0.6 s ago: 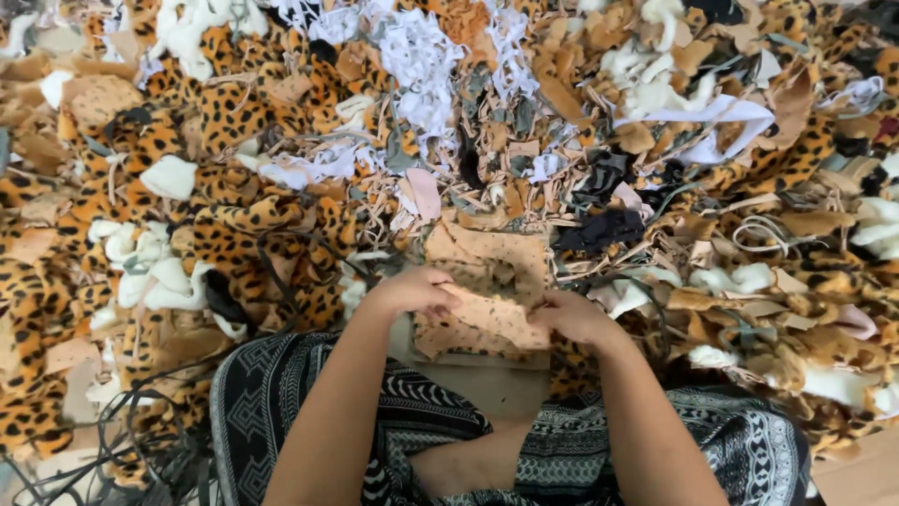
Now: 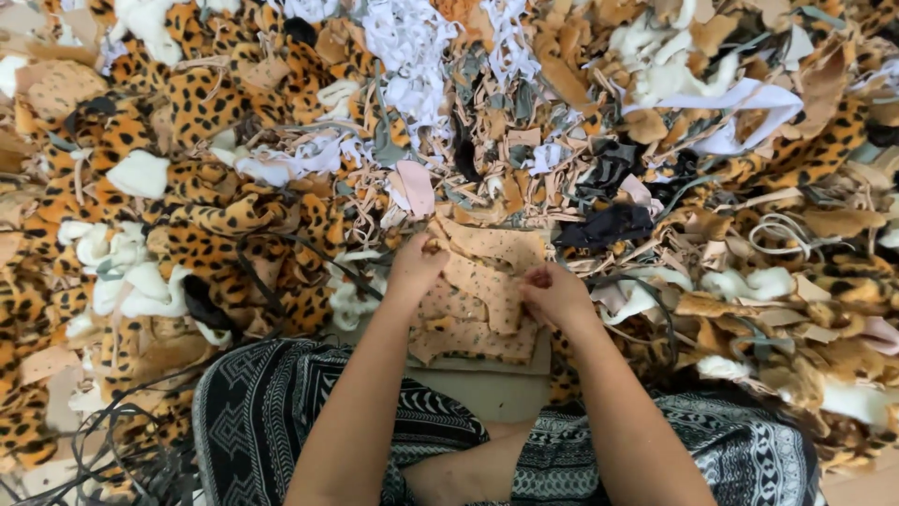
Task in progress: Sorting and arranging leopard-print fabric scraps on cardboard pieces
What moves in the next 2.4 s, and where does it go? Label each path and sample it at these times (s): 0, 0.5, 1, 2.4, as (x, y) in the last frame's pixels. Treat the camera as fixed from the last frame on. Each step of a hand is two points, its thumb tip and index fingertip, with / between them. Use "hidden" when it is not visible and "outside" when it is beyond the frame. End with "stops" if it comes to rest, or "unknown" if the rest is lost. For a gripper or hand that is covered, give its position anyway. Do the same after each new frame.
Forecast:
left hand: (453, 259)/(440, 246) (442, 254)/(432, 230) (454, 286)/(453, 252) (484, 287)/(472, 245)
right hand: (514, 291)/(525, 282) (525, 294)/(533, 288) (517, 305)/(501, 277) (570, 142)/(577, 144)

